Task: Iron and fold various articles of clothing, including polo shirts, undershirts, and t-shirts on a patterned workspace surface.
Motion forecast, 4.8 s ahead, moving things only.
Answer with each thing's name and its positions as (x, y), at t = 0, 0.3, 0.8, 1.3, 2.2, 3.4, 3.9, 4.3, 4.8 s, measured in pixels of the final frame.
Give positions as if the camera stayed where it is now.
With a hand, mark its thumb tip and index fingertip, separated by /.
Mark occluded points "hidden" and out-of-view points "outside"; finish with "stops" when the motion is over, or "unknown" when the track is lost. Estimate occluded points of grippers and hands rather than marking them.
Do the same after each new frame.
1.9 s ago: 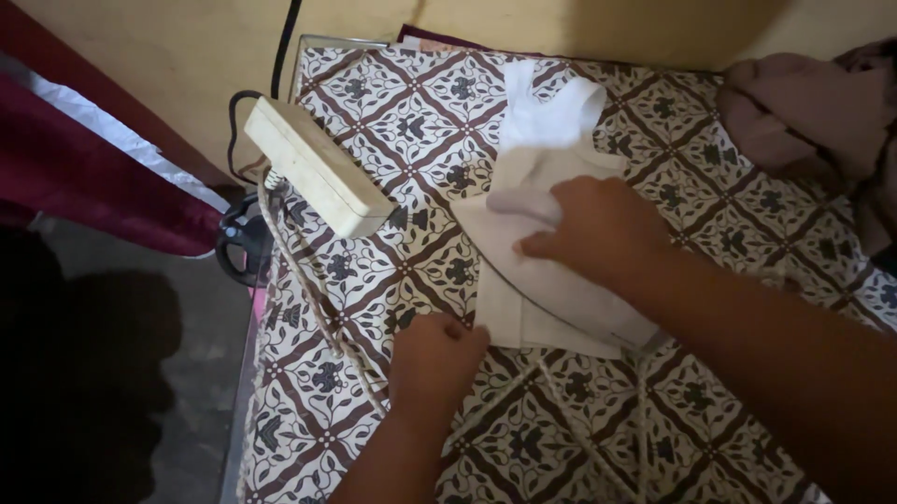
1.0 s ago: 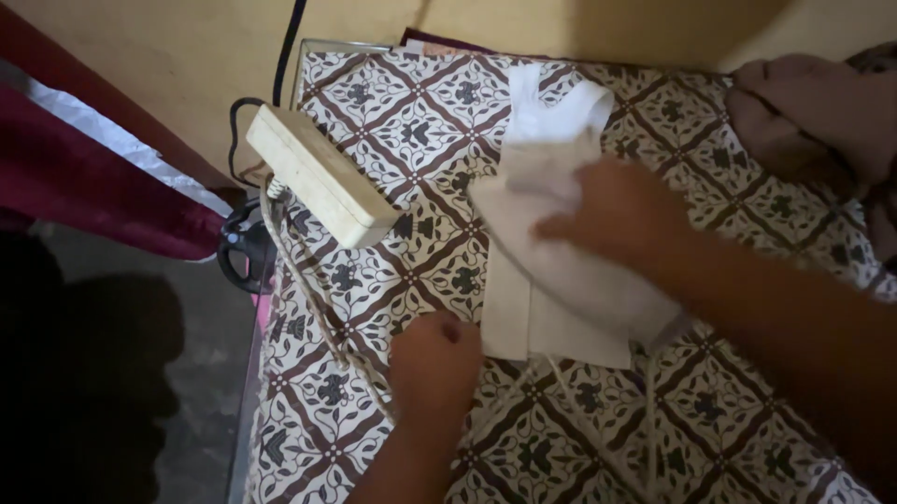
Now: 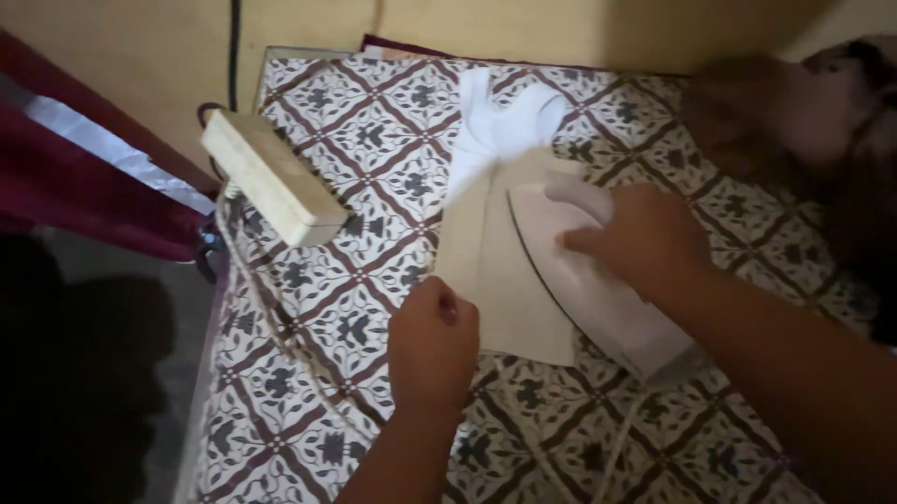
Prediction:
white and lilac clothes iron: (603, 273) (707, 326) (751, 307) (722, 293) (727, 287) (604, 259) (610, 265) (597, 328) (588, 354)
small white sleeveless undershirt: (502, 231) (502, 231) (553, 240) (521, 215) (511, 210) (499, 231) (501, 221) stops
left hand: (460, 299)/(449, 311) (546, 328)/(533, 305) (553, 335)/(543, 327) (487, 322)/(465, 318) (552, 247)/(537, 196) (492, 330)/(469, 331) (475, 321)/(464, 314) (430, 318)/(422, 314) (426, 321)/(417, 320)
right hand: (560, 241)/(585, 216) (674, 279)/(679, 229) (714, 257)/(731, 210) (684, 251)/(690, 196) (692, 245)/(699, 194) (559, 230)/(585, 201) (581, 248)/(586, 209) (565, 324)/(599, 301) (563, 355)/(594, 321)

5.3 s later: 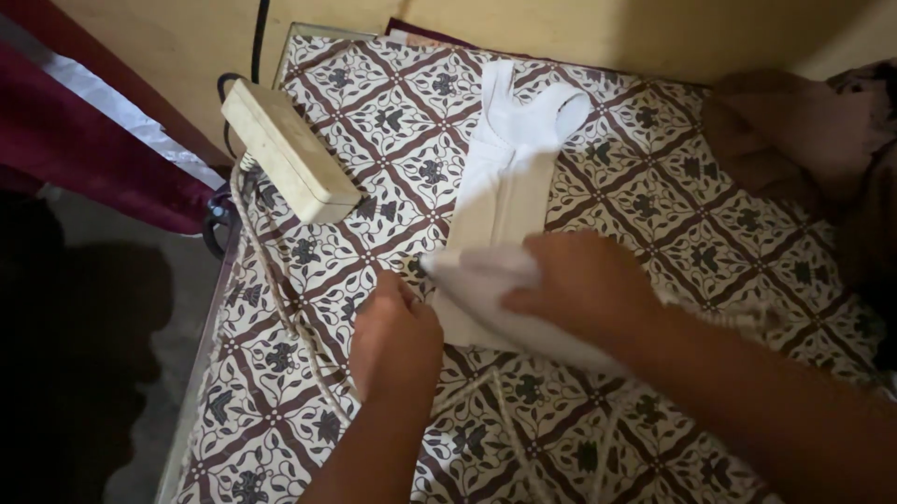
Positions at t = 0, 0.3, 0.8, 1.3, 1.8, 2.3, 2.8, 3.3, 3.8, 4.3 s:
white and lilac clothes iron: (530, 305) (545, 223) (524, 341) (575, 234) (637, 305) (791, 140) (804, 181) (814, 232) stops
left hand: (416, 301)/(405, 301) (415, 304)/(409, 301) (414, 289)/(405, 292) (428, 292)/(421, 292) (472, 266)/(463, 259) (581, 215)/(569, 213) (602, 233)/(593, 232) (495, 282)/(471, 261) (445, 317)/(422, 285) (451, 313)/(440, 275)
right hand: (505, 312)/(530, 281) (509, 210)/(516, 165) (502, 344)/(528, 311) (530, 202)/(524, 155) (584, 261)/(624, 264) (740, 151)/(744, 157) (732, 241)/(768, 235) (694, 284)/(718, 289) (511, 341)/(510, 331) (502, 336)/(490, 327)

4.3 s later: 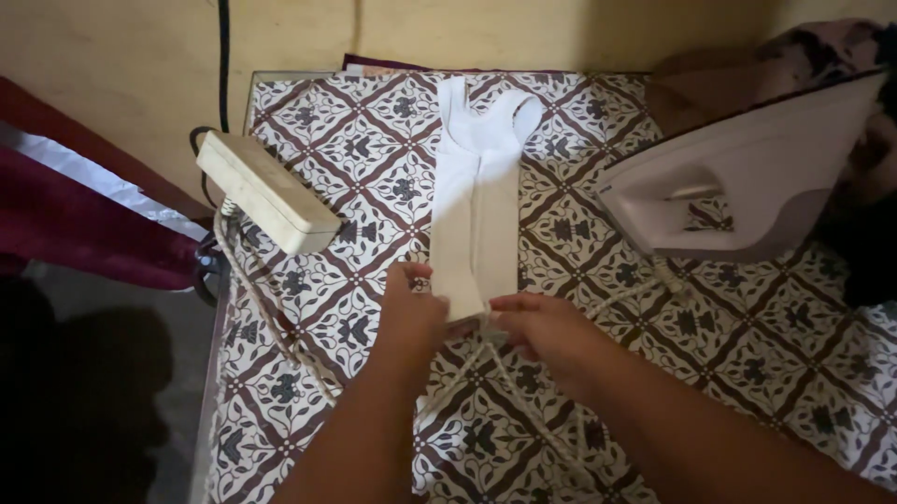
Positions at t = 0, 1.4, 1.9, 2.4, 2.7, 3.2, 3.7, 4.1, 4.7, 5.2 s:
small white sleeveless undershirt: (476, 210) (498, 295) (496, 292) (491, 297) (496, 303) (497, 278) (500, 271) (500, 273) (500, 272) (494, 257)
left hand: (444, 304)/(429, 270) (459, 258)/(457, 252) (456, 249)/(443, 253) (456, 261)/(423, 241) (463, 260)/(442, 254) (463, 239)/(444, 226) (468, 235)/(459, 229) (477, 238)/(460, 243) (471, 233)/(459, 224) (472, 260)/(448, 266)
right hand: (496, 318)/(484, 312) (522, 277)/(513, 276) (537, 252)/(546, 257) (527, 266)/(567, 249) (521, 276)/(542, 255) (528, 238)/(542, 228) (529, 233)/(519, 233) (525, 242)/(551, 233) (525, 244)/(528, 239) (521, 260)/(529, 273)

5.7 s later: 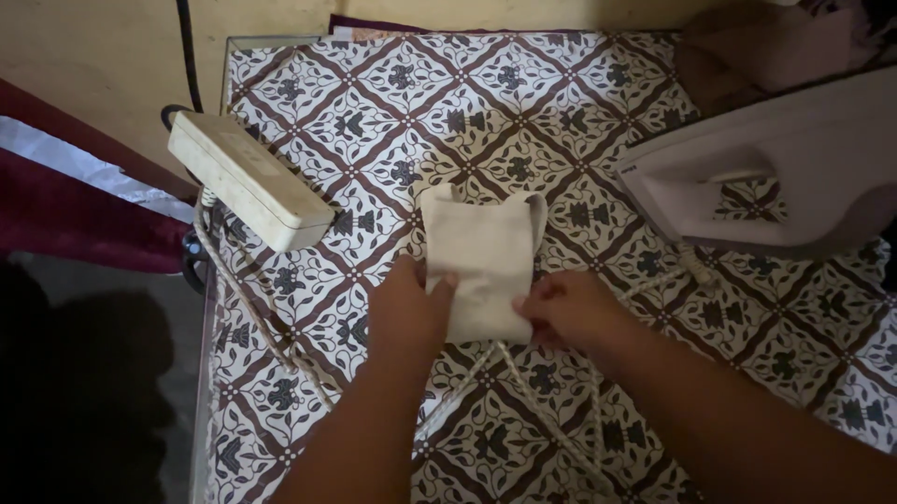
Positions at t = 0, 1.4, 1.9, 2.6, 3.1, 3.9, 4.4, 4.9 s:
white and lilac clothes iron: (764, 174) (764, 174) (764, 174) (627, 192) (519, 297) (526, 307) (558, 274) (625, 269)
small white sleeveless undershirt: (481, 266) (487, 262) (541, 261) (481, 268) (470, 232) (476, 243) (466, 279) (471, 259)
left hand: (453, 278)/(426, 276) (444, 226)/(415, 203) (494, 223)/(471, 187) (419, 315)/(379, 310) (429, 326)/(423, 340) (428, 344)/(425, 345) (427, 340)/(421, 345) (408, 322)/(395, 323)
right hand: (518, 300)/(527, 311) (529, 223)/(562, 205) (688, 208)/(687, 222) (626, 172)/(626, 153) (484, 309)/(509, 262) (493, 322)/(517, 274) (521, 275)/(557, 252) (574, 248)/(625, 246)

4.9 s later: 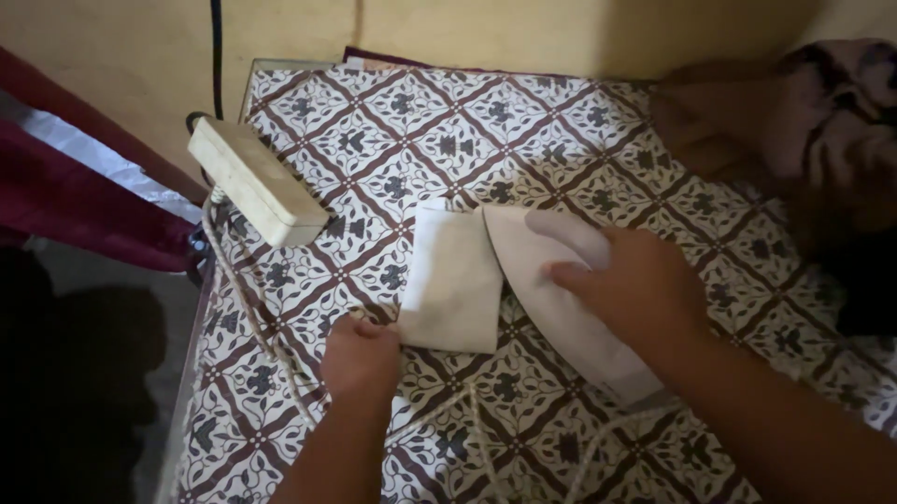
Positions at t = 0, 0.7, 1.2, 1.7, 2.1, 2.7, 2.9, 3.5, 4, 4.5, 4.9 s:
white and lilac clothes iron: (582, 297) (622, 129) (657, 174) (681, 216) stops
small white sleeveless undershirt: (453, 280) (473, 279) (473, 279) (473, 279) (452, 287) (457, 281) (463, 287) (546, 328) (786, 432) outside outside
left hand: (393, 336)/(380, 337) (443, 239)/(430, 246) (465, 252)/(451, 258) (429, 280)/(400, 263) (423, 293)/(398, 291) (432, 286)/(456, 286) (432, 288)/(455, 282) (480, 278)/(495, 270) (613, 331)/(621, 311) (748, 327)/(764, 308) (888, 347)/outside
right hand: (544, 277)/(592, 279) (634, 122)/(659, 114) (650, 221)/(677, 206) (600, 291)/(602, 295) (489, 311)/(487, 311) (496, 294)/(481, 302) (507, 290)/(488, 287) (564, 305)/(582, 279) (720, 341)/(708, 314) (875, 361)/(868, 344) outside

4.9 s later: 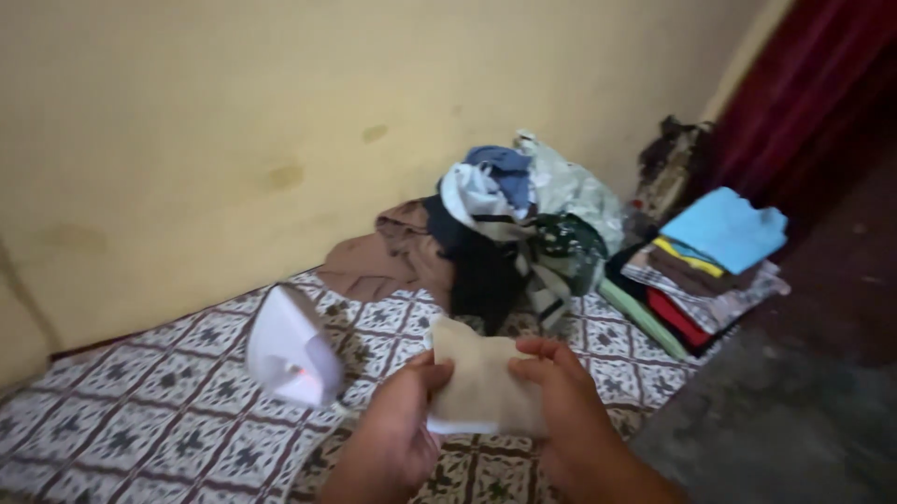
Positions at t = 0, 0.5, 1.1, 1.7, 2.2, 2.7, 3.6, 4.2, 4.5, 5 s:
small white sleeveless undershirt: (485, 381) (660, 310) (770, 256) (741, 223) (750, 208) (780, 221) (736, 248) (756, 241) (745, 239) (732, 245)
left hand: (446, 364)/(465, 347) (589, 308)/(597, 290) (678, 264)/(672, 245) (677, 229)/(685, 224) (685, 216)/(698, 217) (715, 232)/(710, 226) (661, 274)/(637, 269) (715, 230)/(676, 236) (690, 248)/(692, 245) (662, 251)/(654, 243)
right hand: (520, 366)/(522, 348) (661, 306)/(653, 293) (752, 256)/(741, 246) (745, 224)/(729, 228) (745, 224)/(748, 219) (791, 240)/(802, 242) (744, 267)/(764, 271) (752, 257)/(759, 260) (752, 251)/(763, 257) (742, 256)/(761, 259)

